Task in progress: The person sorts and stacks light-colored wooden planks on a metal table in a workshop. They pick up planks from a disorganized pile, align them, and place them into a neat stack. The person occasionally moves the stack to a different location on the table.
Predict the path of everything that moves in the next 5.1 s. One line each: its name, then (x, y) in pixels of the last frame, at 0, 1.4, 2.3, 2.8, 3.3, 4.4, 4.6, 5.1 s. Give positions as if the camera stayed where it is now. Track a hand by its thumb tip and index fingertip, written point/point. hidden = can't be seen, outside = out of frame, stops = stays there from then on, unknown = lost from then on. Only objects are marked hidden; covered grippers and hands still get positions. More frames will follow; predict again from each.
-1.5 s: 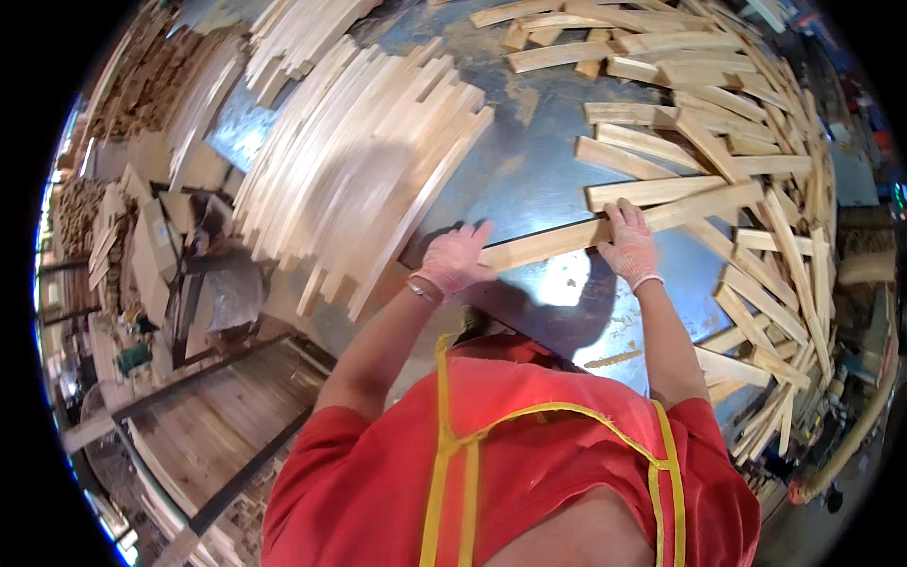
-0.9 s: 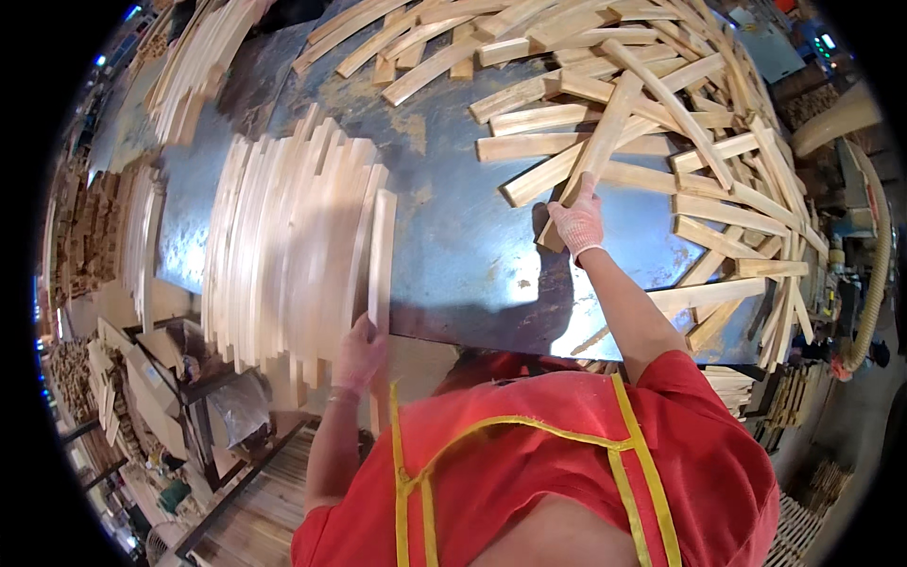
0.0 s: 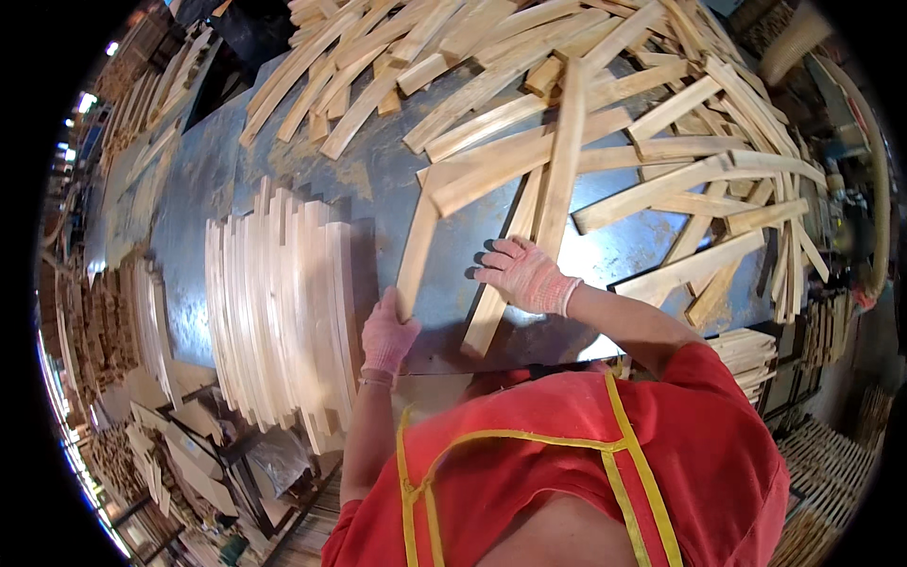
light wooden plank: (415, 258) (350, 279) hidden hidden hidden hidden hidden hidden
light wooden plank: (506, 262) (497, 187) (366, 284) hidden hidden hidden hidden hidden
long light wooden plank: (563, 163) (517, 202) (377, 304) (361, 298) hidden hidden hidden hidden
tan wooden plank: (510, 150) (510, 150) (462, 169) (473, 163) (509, 239) hidden hidden hidden
light wooden plank: (652, 191) (652, 191) (652, 191) (652, 191) (652, 191) (543, 302) (560, 300) (402, 322)
pale wooden plank: hidden hidden (645, 109) (645, 109) (639, 121) (382, 301) hidden hidden
knotted wooden plank: hidden hidden hidden hidden hidden (684, 192) (678, 188) (559, 237)
left hand: (416, 322)/(396, 293) (487, 243)/(459, 195) (390, 336)/(360, 304) (371, 336)/(355, 315) (473, 326)/(452, 290) (491, 369)/(483, 335) (493, 375)/(494, 343) (400, 380)/(387, 363)
right hand: (503, 273)/(485, 266) (524, 205)/(525, 203) (461, 183)/(444, 163) (436, 191)/(421, 178) (597, 141)/(637, 127) (568, 211)/(583, 192) (656, 198)/(675, 197) (567, 262)/(566, 235)

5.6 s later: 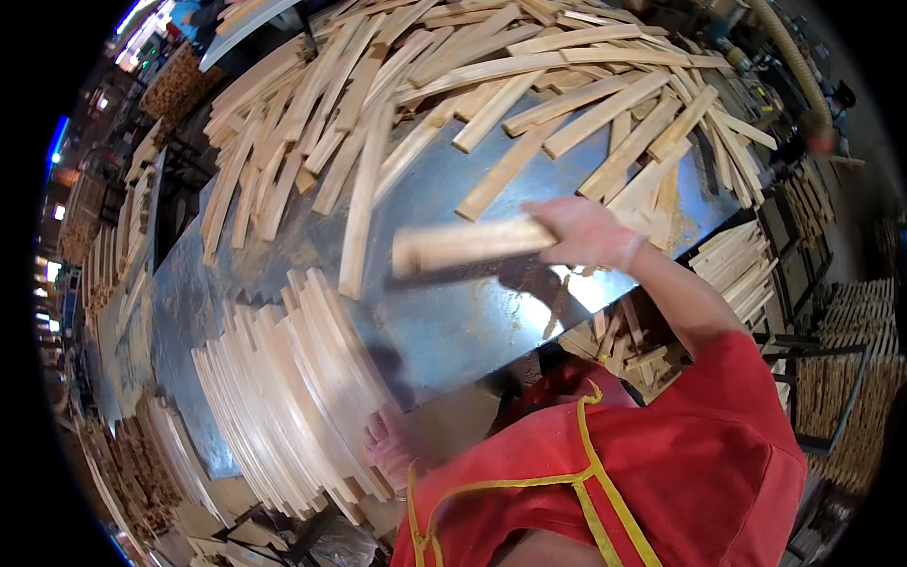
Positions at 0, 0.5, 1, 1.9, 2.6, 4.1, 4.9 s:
knotted wooden plank: (489, 241) (741, 324) hidden hidden hidden hidden hidden
pale wooden plank: (364, 196) (393, 178) (475, 192) (398, 373) hidden hidden hidden
light wooden plank: hidden hidden (382, 189) (382, 189) (387, 319) hidden hidden
bundle of wooden planks: hidden hidden hidden (368, 373) (368, 373) (397, 308) (346, 275)
left hand: (404, 425)/(382, 407) (378, 243)/(340, 229) (451, 269)/(438, 270) (456, 410)/(442, 400) (407, 375)/(386, 354) (375, 343)/(365, 360) (298, 362)/(265, 335)
right hand: (559, 251)/(538, 216) (738, 319)/(741, 317) (723, 249)/(722, 254) (480, 279)/(475, 248) (516, 221)/(495, 196) (395, 290)/(415, 279) (371, 252)/(359, 224)

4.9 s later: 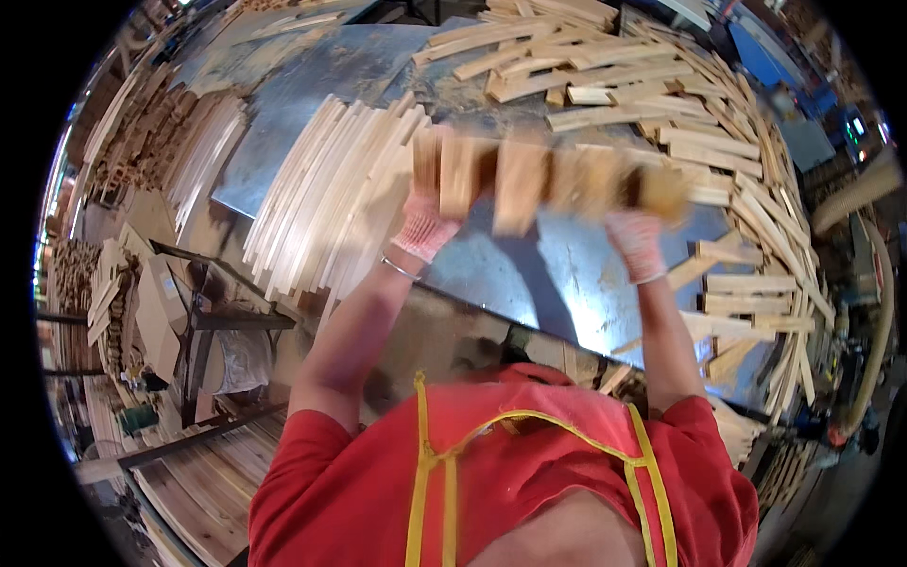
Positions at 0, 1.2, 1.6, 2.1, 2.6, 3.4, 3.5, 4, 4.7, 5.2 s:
bundle of wooden planks: (546, 177) (466, 232) (398, 177) (341, 180) (341, 180) (341, 180) (341, 180) (341, 180) hidden hidden
pair of wooden planks: hidden (636, 190) (636, 190) (649, 190) (595, 243) (497, 206) (484, 196) hidden hidden hidden
light wooden plank: hidden hidden hidden (693, 259) (693, 259) (495, 231) (477, 218) hidden hidden hidden
pair of wooden planks: hidden hidden hidden hidden (702, 279) (702, 279) (702, 279) (702, 280) (655, 200) (732, 123)
left hand: (482, 184)/(470, 142) (470, 317)/(469, 306) (396, 271)/(407, 249) (396, 242)/(405, 203) (527, 285)/(537, 235) (468, 257)/(461, 234) (457, 248)/(454, 217) (388, 240)/(389, 199) (474, 241)/(467, 210) (453, 228)/(428, 203)
right hand: (624, 183)/(619, 162) (490, 242)/(495, 247) (389, 204)/(407, 219) (605, 207)/(599, 173) (639, 252)/(658, 246) (446, 300)/(457, 276) (435, 300)/(432, 284) (678, 266)/(700, 287) (640, 218)/(644, 204) (739, 133)/(735, 136)

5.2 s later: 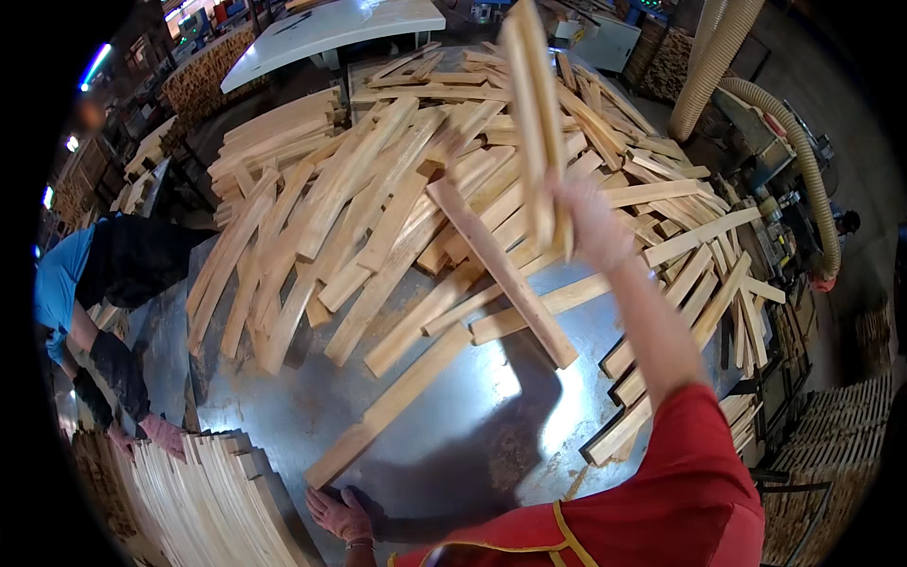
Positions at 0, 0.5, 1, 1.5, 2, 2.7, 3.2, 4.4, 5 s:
pair of wooden planks: (539, 130) (505, 232) (312, 464) (273, 517) (282, 527) hidden hidden hidden hidden
knotted tan wooden plank: (390, 404) (390, 404) (390, 404) (390, 404) (368, 477) (285, 522) hidden hidden hidden
light wooden plank: hidden (508, 347) (508, 347) (522, 336) (447, 344) (289, 534) hidden hidden hidden
light wooden plank: hidden hidden hidden hidden (485, 369) (485, 369) (479, 408) (304, 518) hidden
left hand: (346, 488)/(310, 483) (324, 491)/(295, 490) (337, 504)/(325, 490) (307, 507)/(280, 486) (372, 529)/(380, 515) (328, 563)/(300, 553) (391, 523)/(361, 496) (340, 562)/(307, 550) (348, 536)/(330, 517)
right hand: (559, 191)/(554, 187) (503, 334)/(518, 298) (373, 545)/(366, 510) (486, 318)/(489, 285) (462, 338)/(470, 325) (298, 522)/(299, 502) (461, 403)/(457, 387) outside/(443, 540) unknown

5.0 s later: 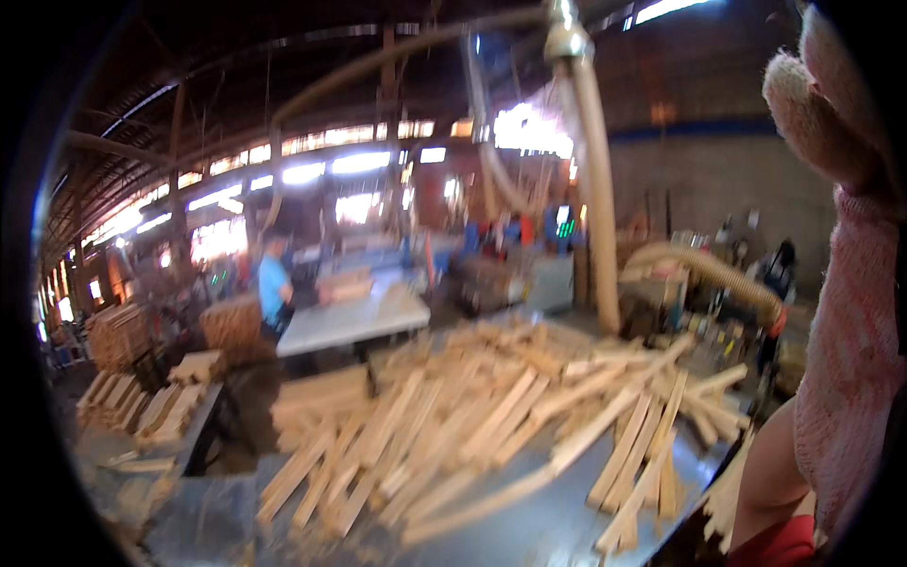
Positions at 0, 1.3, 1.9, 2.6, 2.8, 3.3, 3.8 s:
tan wooden plank: hidden (570, 525) outside outside stops
light wooden plank: hidden (612, 523) (612, 523) (615, 522) (627, 522) outside outside
light wooden plank: hidden hidden (453, 513) (453, 513) (453, 513) (453, 513) (420, 537)
right hand: (743, 363)/(752, 306) outside/(588, 559) outside (566, 560)/(549, 536) (602, 554)/(588, 536) outside/(475, 564) (499, 540)/(487, 517)

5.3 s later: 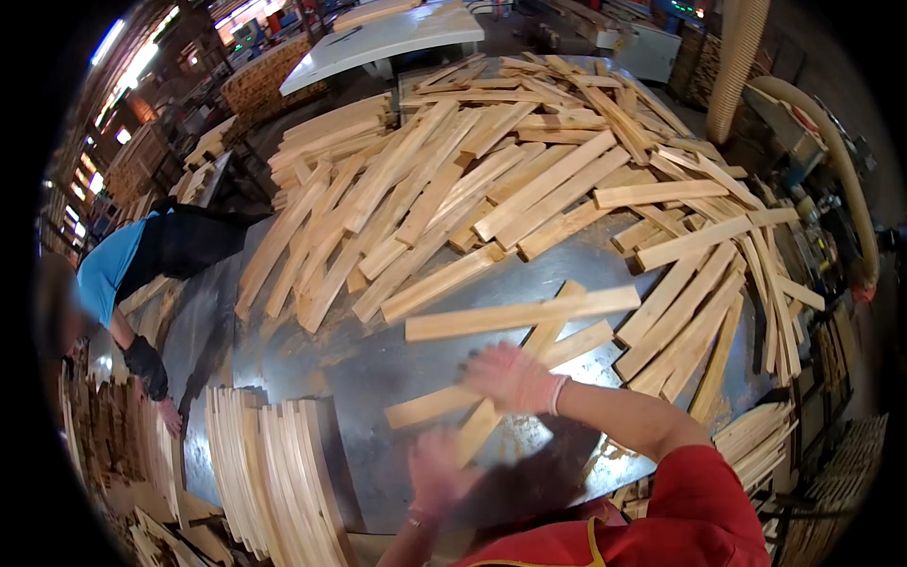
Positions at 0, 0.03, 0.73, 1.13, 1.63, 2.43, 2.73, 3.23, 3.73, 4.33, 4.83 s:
yellowish wooden plank: (517, 376) (507, 379) (361, 458) (334, 482) hidden hidden hidden hidden hidden hidden hidden
light wooden plank: (522, 313) (517, 318) (408, 464) (340, 485) hidden hidden hidden hidden hidden hidden hidden
light wooden plank: (489, 383) (489, 383) (489, 383) (489, 383) (487, 437) (395, 426) (342, 467) hidden hidden hidden hidden
light wooden plank: hidden hidden (567, 277) (567, 277) (567, 277) (571, 328) (383, 387) (344, 460) hidden hidden hidden
light wooden plank: hidden hidden hidden hidden hidden (493, 326) (493, 326) (493, 326) (493, 326) (429, 474) (384, 443)
light wooden plank: hidden hidden hidden hidden hidden hidden hidden (664, 325) (665, 311) (484, 362) (401, 455)
left hand: (474, 471)/(452, 431) (478, 468)/(456, 429) (409, 535)/(391, 516) (361, 542)/(346, 533) (424, 508)/(401, 478) (422, 516)/(404, 503) (374, 541)/(348, 528) (374, 528)/(349, 509) (407, 503)/(379, 474) (444, 497)/(433, 488) (406, 501)/(383, 486)
right hand: (495, 395)/(472, 379) (499, 377)/(480, 355) (410, 479)/(429, 465) (390, 469)/(384, 447) (520, 364)/(505, 345) (562, 351)/(551, 319) (428, 405)/(428, 357) (479, 414)/(490, 392) (632, 340)/(624, 324) (540, 389)/(532, 355) (451, 506)/(448, 483)

